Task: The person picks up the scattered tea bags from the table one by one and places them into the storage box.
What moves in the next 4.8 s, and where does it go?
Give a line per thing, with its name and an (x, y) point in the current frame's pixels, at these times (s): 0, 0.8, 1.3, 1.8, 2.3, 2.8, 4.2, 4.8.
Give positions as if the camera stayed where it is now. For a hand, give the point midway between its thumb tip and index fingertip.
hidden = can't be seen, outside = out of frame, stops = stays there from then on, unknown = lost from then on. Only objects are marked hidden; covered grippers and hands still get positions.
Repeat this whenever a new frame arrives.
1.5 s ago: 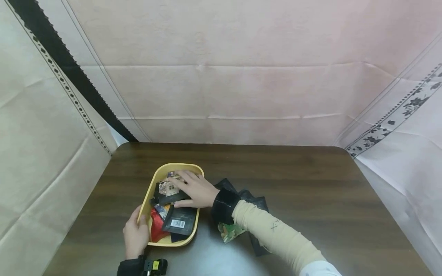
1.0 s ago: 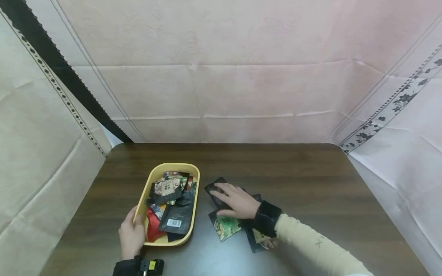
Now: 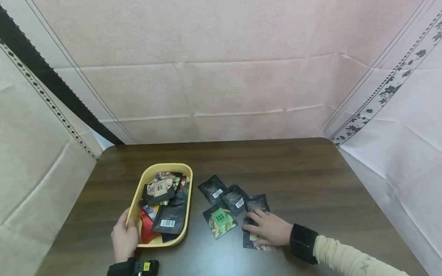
black tea bag with pale yellow-green label: (258, 238) (241, 220) (181, 193) (158, 195) (168, 193) stops
right hand: (245, 236) (230, 214) (175, 183) (150, 177) (161, 178) (201, 204) (254, 218) (245, 206)

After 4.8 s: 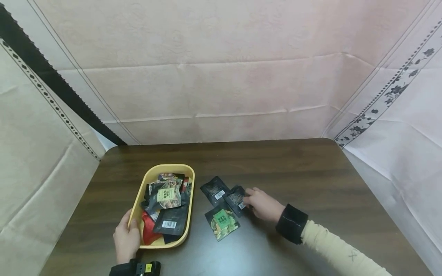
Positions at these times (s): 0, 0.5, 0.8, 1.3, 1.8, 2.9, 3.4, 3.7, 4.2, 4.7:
black tea bag: (250, 202) (184, 185) (166, 180) (161, 174) (184, 175) stops
black tea bag with barcode: (236, 199) (236, 199) (236, 199) (236, 199) hidden (236, 200) (232, 196) (201, 185) (169, 181) (171, 179)
right hand: (246, 208) (184, 187) (164, 182) (161, 173) (188, 168) (232, 203) (231, 196) (203, 182) (162, 181) (188, 178)

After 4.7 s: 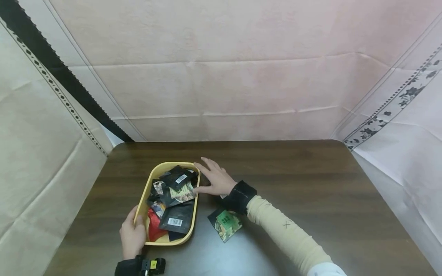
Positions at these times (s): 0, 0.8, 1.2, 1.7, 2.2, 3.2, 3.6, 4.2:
black tea bag with barcode: hidden (217, 191) (228, 188) (188, 191) (152, 216) (160, 210) stops
right hand: (193, 177) (212, 192) (224, 185) (186, 191) (142, 217) (214, 229) (216, 233) (217, 229)

